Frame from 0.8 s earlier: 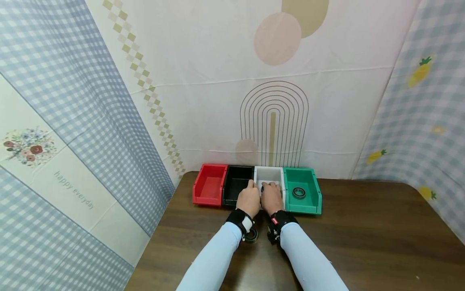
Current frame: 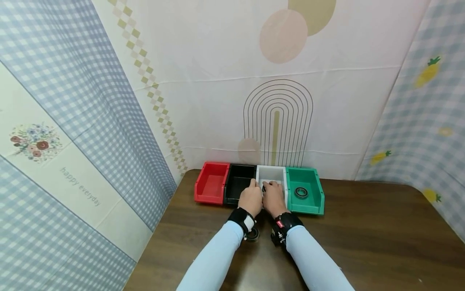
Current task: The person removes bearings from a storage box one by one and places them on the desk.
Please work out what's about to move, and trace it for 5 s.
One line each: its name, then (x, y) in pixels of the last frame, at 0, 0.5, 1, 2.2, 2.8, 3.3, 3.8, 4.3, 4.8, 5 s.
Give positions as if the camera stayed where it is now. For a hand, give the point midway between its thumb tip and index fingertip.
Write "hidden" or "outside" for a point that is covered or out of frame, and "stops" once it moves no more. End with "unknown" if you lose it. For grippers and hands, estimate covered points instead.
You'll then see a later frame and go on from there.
black and silver ball bearing: (265, 189) (267, 188) (269, 193) (277, 217) (281, 226) (279, 230) (279, 236) stops
right hand: (265, 186) (266, 185) (268, 190) (275, 216) (278, 224) (277, 229) (277, 237) stops

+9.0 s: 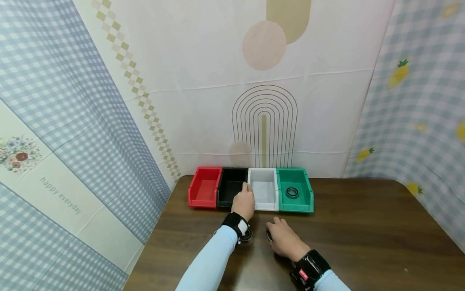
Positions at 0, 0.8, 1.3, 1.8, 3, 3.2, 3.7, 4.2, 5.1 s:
left hand: (251, 189) (251, 188) (251, 189) (252, 189) (251, 188) (252, 189) (251, 191) (252, 191) (265, 211)
right hand: (270, 235) (270, 235) (270, 235) (270, 234) (271, 225) (276, 220) (292, 214) (300, 213) (301, 220)

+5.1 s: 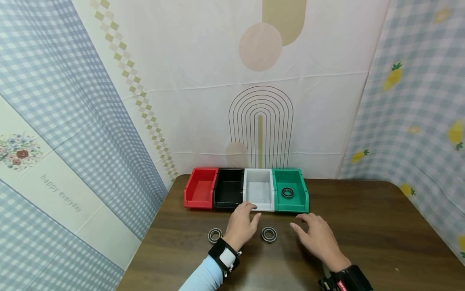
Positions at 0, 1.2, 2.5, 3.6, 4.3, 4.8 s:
left hand: (260, 210) (276, 196) (280, 190) stops
right hand: (295, 220) (294, 225) (296, 221) (294, 220) (290, 219) (289, 211)

